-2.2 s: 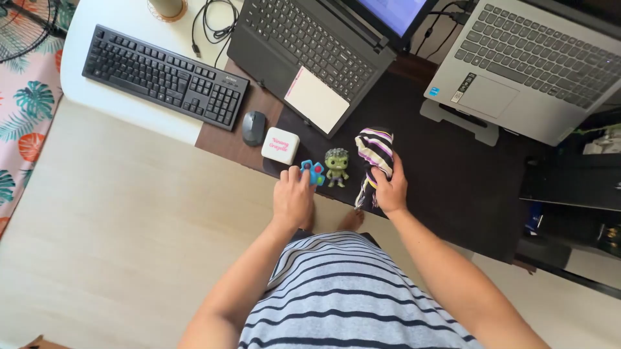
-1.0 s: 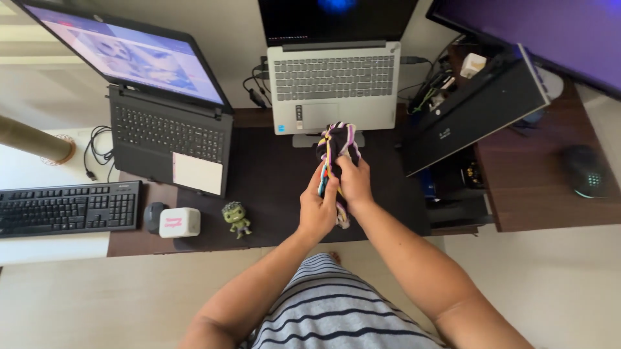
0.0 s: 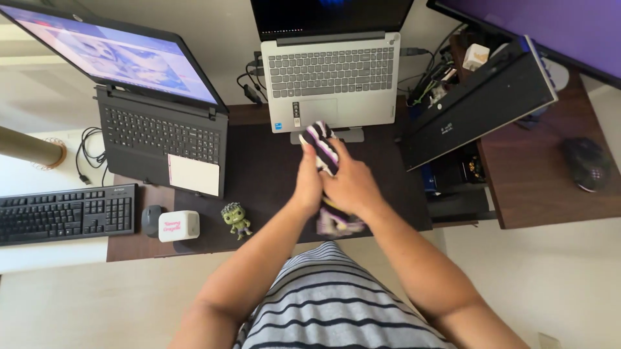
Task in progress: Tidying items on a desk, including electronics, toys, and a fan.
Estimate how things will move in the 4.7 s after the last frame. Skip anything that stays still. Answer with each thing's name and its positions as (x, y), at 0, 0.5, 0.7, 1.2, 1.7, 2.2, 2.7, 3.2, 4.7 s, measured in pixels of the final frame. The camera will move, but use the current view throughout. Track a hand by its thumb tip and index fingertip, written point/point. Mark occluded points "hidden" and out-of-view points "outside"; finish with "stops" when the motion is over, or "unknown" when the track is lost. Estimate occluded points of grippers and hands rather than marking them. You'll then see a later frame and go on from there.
striped cleaning cloth: (325, 163) (342, 186) (330, 150) (329, 142) (326, 133) (321, 124) (332, 119) (359, 147) (368, 177)
blue pop-it spinner toy: (312, 145) (294, 129) hidden hidden hidden hidden (330, 154) (324, 126) (290, 160)
left hand: (311, 149)/(331, 142) (289, 123)/(293, 106) (315, 142)/(330, 143) (300, 132)/(328, 142) (318, 133)/(328, 123) (317, 137)/(328, 137) (321, 128)/(330, 129) (293, 112)/(310, 110) (280, 163)/(281, 162)
right hand: (321, 174)/(328, 139) (333, 180)/(331, 159) (322, 151)/(324, 136) (325, 137)/(331, 126) (323, 146)/(326, 126) (315, 136)/(320, 119) (339, 122)/(339, 116) (390, 123)/(363, 108) (322, 169)/(331, 148)

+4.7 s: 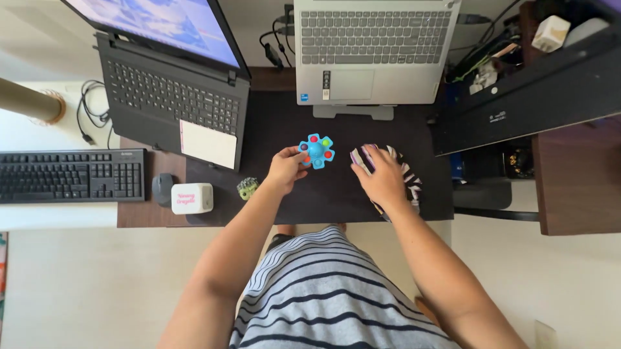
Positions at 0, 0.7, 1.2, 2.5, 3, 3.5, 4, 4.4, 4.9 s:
striped cleaning cloth: (400, 174) (394, 168) (394, 168) (283, 184) (419, 173) (251, 239) (276, 165) (406, 188) (344, 215)
blue pop-it spinner toy: (316, 150) (326, 123) (326, 121) (315, 117) stops
green Hulk figurine: (248, 189) (248, 189) (248, 189) (242, 195) (231, 215) (204, 237) (203, 238) (266, 220) hidden
left hand: (305, 152)/(305, 150) (314, 118)/(313, 123) (312, 129)/(319, 116) (258, 195)/(225, 196) (246, 221)/(227, 208) (213, 246)/(196, 228) (213, 250)/(193, 226) (275, 235)/(261, 206) (351, 236)/(353, 217)
right hand: (354, 166)/(366, 144) (336, 117)/(336, 121) (336, 125)/(338, 122) (283, 204)/(285, 183) (399, 192)/(412, 179) (254, 245)/(239, 238) (252, 198)/(258, 182) (400, 211)/(403, 202) (358, 221)/(360, 203)

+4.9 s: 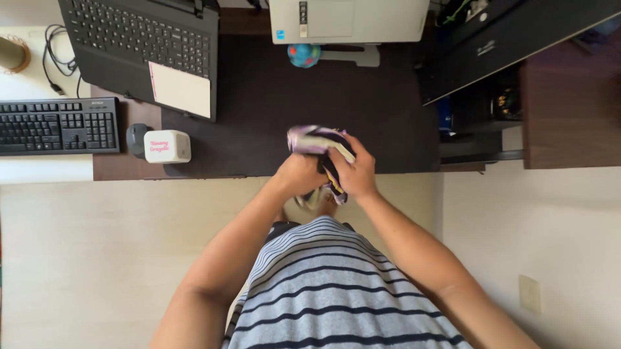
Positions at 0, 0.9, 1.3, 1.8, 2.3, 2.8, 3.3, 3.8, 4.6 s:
striped cleaning cloth: (323, 150) (309, 119) (318, 128) (315, 160) (277, 102) (297, 131) (285, 116) (270, 140) (266, 121)
green Hulk figurine: hidden hidden (310, 150) (280, 128) (273, 140) (255, 112) (234, 108) (201, 108) (347, 64)
left hand: (330, 172)/(332, 153) (313, 160)/(310, 145) (304, 162)/(308, 137) (288, 149)/(283, 106) (279, 152)/(274, 120) (270, 128)/(254, 97) (240, 114)/(249, 103) (226, 119)/(192, 94) (332, 112)/(306, 73)
right hand: (333, 147)/(338, 134) (313, 129)/(314, 113) (320, 125)/(317, 121) (317, 106)/(314, 112) (258, 114)/(263, 98) (272, 143)/(273, 115) (254, 140)/(265, 111) (264, 149)/(268, 117) (348, 73)/(353, 68)

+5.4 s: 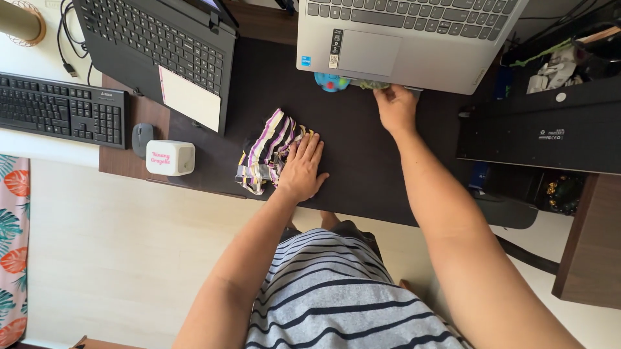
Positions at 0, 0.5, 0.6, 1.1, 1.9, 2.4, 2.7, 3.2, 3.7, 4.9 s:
striped cleaning cloth: (272, 152) (272, 152) (272, 152) (293, 145) (225, 187) (227, 169) (185, 156) (209, 160) (254, 152) (234, 143)
white cube box with pink lettering: (170, 158) (170, 158) (170, 158) (170, 158) (170, 158) (149, 175) (143, 180) (145, 183) (178, 176) (172, 176)
left hand: (327, 176)/(319, 141) (328, 177)/(322, 143) (327, 176)/(326, 143) (297, 161)/(282, 144) (177, 189)/(117, 174) (148, 195)/(106, 181) (145, 198)/(102, 184) (149, 199)/(105, 185) (185, 192)/(146, 173) (185, 192)/(147, 171)
right hand: (376, 88)/(380, 85) (375, 86)/(379, 82) (374, 88)/(379, 83) (302, 182)/(310, 148) (236, 204)/(222, 188) (231, 203)/(213, 185) (183, 187)/(169, 173) (196, 192)/(177, 183) (246, 177)/(239, 142) (231, 181)/(223, 168)

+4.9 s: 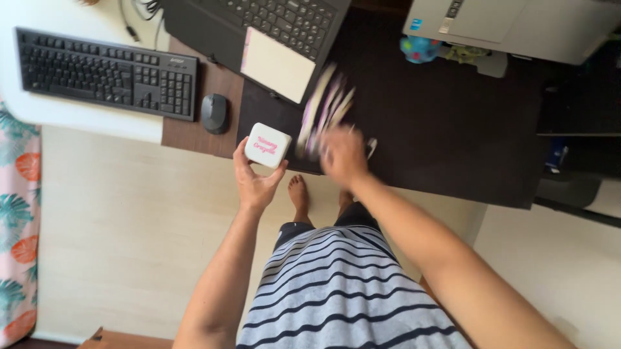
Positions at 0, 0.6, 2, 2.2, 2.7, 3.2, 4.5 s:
striped cleaning cloth: (328, 114) (364, 137) (593, 244) (568, 233) (555, 206) (536, 194) (513, 178)
silver-edged black keyboard: (582, 105) (582, 105) (613, 76) outside (480, 121) (403, 120) (415, 95)
left hand: (285, 163)/(247, 138) (285, 163)/(250, 135) outside outside (571, 207)/(517, 91) (362, 100)/(349, 102) (367, 101)/(328, 95)
right hand: (326, 154)/(320, 139) (335, 153)/(344, 134) (572, 201)/(566, 183) (571, 192)/(558, 177) (593, 163)/(548, 157) (551, 139)/(517, 146) (524, 127)/(497, 143)

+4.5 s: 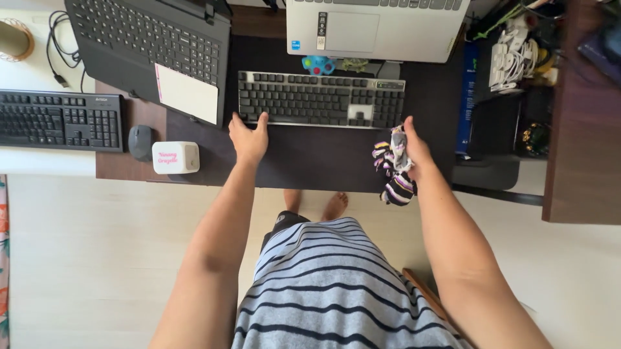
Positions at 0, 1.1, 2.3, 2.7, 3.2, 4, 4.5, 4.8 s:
striped cleaning cloth: (395, 167) (238, 162) (237, 160) (222, 144) (364, 148) (459, 43) (441, 128) (466, 50)
white cube box with pink lettering: (176, 157) (163, 172) (360, 124) (293, 105) (308, 133) (383, 121) (391, 117) (393, 116)
left hand: (264, 114)/(233, 113) (179, 182)/(136, 170) (364, 151)/(344, 105) (306, 130)/(274, 89) (316, 154)/(292, 112) (391, 146)/(374, 99) (397, 142)/(382, 95) (398, 143)/(388, 93)
right hand: (410, 119)/(394, 136) (269, 177)/(258, 166) (397, 167)/(390, 145) (240, 181)/(226, 153) (361, 180)/(362, 158) (417, 46)/(442, 24) (405, 162)/(418, 143) (440, 65)/(463, 53)

